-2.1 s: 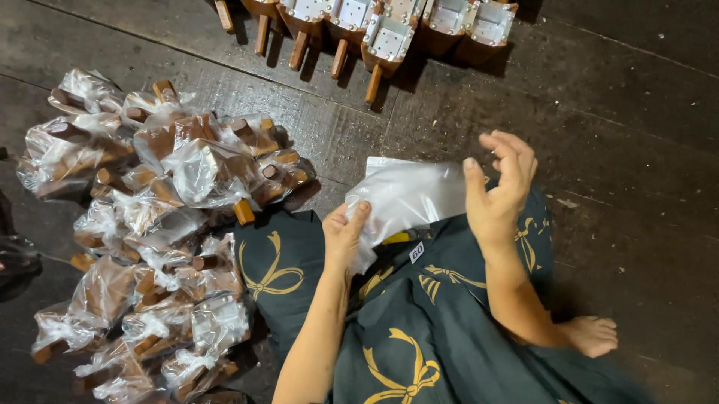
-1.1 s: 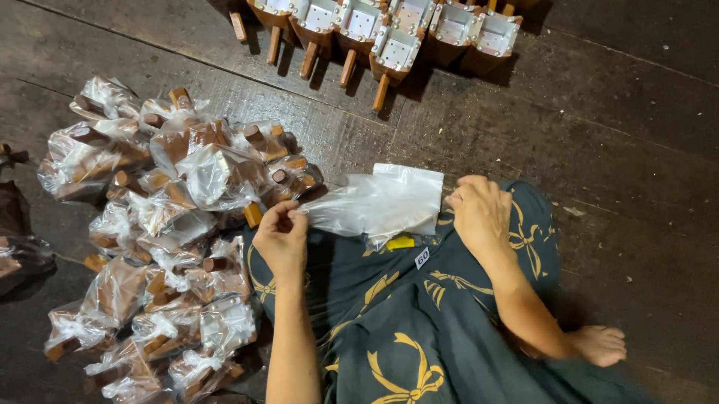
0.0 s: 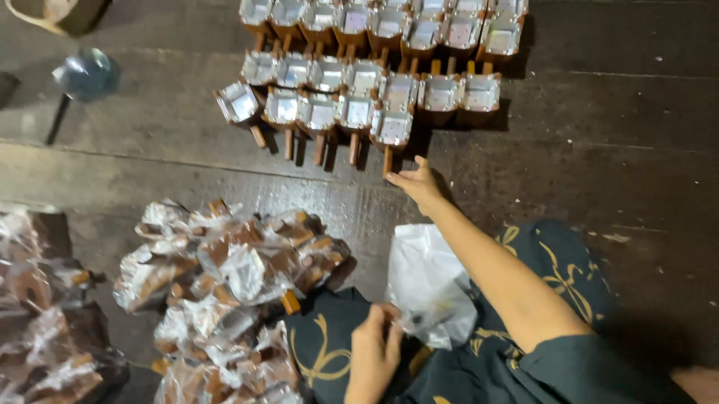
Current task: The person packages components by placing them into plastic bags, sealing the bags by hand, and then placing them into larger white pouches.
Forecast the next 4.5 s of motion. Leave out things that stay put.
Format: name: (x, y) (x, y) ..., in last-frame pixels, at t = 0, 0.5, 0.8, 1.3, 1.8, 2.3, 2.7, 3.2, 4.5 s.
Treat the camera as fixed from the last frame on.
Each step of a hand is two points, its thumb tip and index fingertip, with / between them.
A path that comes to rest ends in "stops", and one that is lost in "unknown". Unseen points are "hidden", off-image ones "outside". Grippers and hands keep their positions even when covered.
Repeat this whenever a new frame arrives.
wooden component with white metal top and peg: (392, 130) (399, 144) (431, 187) (426, 305) (408, 302) (409, 274) (404, 273) (409, 273) (411, 264)
clear plastic bag: (433, 301) (425, 292) (407, 291) (361, 267) (361, 275) (390, 272) (387, 275) (402, 275) (408, 269)
left hand: (396, 324)/(394, 319) (378, 311)/(387, 309) (369, 286)/(366, 276) (386, 307)/(389, 294) (379, 316)/(374, 306) (414, 308)/(413, 305) (386, 301)/(371, 297) (366, 281)/(364, 282) (391, 250)/(387, 235)
right hand: (388, 175)/(417, 159) (395, 166)/(406, 165) (445, 224)/(443, 211) (455, 304)/(418, 250) (430, 306)/(401, 253) (419, 283)/(419, 231) (414, 282)/(423, 232) (454, 257)/(456, 258) (384, 250)/(392, 255)

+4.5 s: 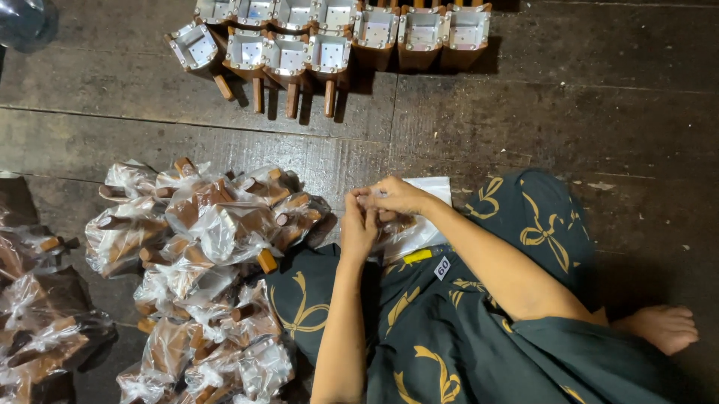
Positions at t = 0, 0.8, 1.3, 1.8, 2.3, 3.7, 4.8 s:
left hand: (371, 207)/(366, 192) (366, 212)/(360, 200) (366, 214)/(368, 206) (341, 222)/(341, 222) (364, 208)/(360, 207) (369, 211)/(351, 193) (355, 217)/(348, 203)
right hand: (362, 208)/(371, 212) (374, 215)/(378, 204) (375, 204)/(375, 201) (412, 206)/(413, 207) (370, 195)/(374, 181) (369, 206)/(362, 206) (392, 197)/(385, 192)

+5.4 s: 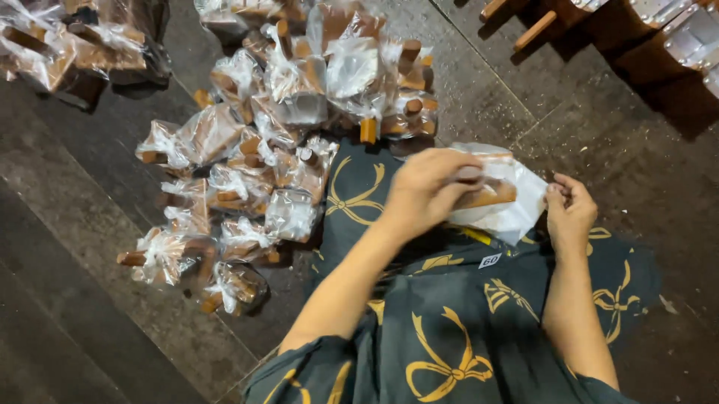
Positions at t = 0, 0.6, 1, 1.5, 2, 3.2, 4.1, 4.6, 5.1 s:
wooden component with white metal top and peg: (477, 191) (179, 248) (235, 221) (235, 221) (235, 221) (235, 221) (235, 221) (235, 221) hidden
clear plastic bag: (476, 186) (180, 246) (233, 218) (233, 218) (233, 218) (233, 218) (233, 218) (233, 218) hidden
left hand: (463, 182)/(473, 171) (158, 238)/(158, 220) (207, 212)/(200, 193) (238, 194)/(215, 169) (396, 216)/(398, 188) (513, 213)/(534, 157) (510, 212)/(521, 163) (508, 216)/(523, 194) (509, 218)/(508, 197)
right hand: (553, 189)/(556, 177) (541, 188)/(541, 180) (543, 195)/(543, 183) (501, 193)/(522, 181) (514, 197)/(519, 200) (522, 205)/(529, 198) (510, 208)/(526, 193) (540, 208)/(535, 200) (553, 207)/(553, 189)

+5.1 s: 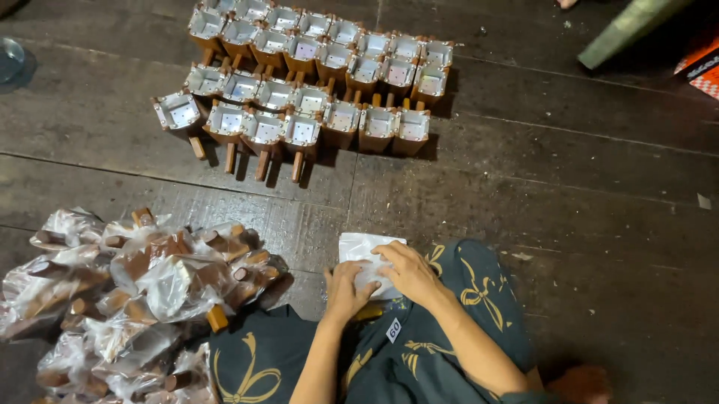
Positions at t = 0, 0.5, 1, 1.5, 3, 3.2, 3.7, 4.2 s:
clear plastic bag: (371, 260) (371, 260) (370, 273) (371, 284) (375, 275) (373, 270) (342, 268) (336, 283)
left hand: (378, 287)/(366, 273) (375, 283)/(380, 283) (385, 295)/(375, 293) (376, 301)/(365, 293) (305, 284)/(319, 284) (304, 304)/(329, 297) (349, 289)/(333, 285) (348, 290)/(335, 290)
right hand: (385, 265)/(373, 255) (511, 296)/(542, 289) (395, 287)/(375, 276) (387, 269)/(389, 278) (431, 236)/(428, 236) (431, 233)/(427, 233) (364, 280)/(365, 273) (345, 297)/(346, 297)

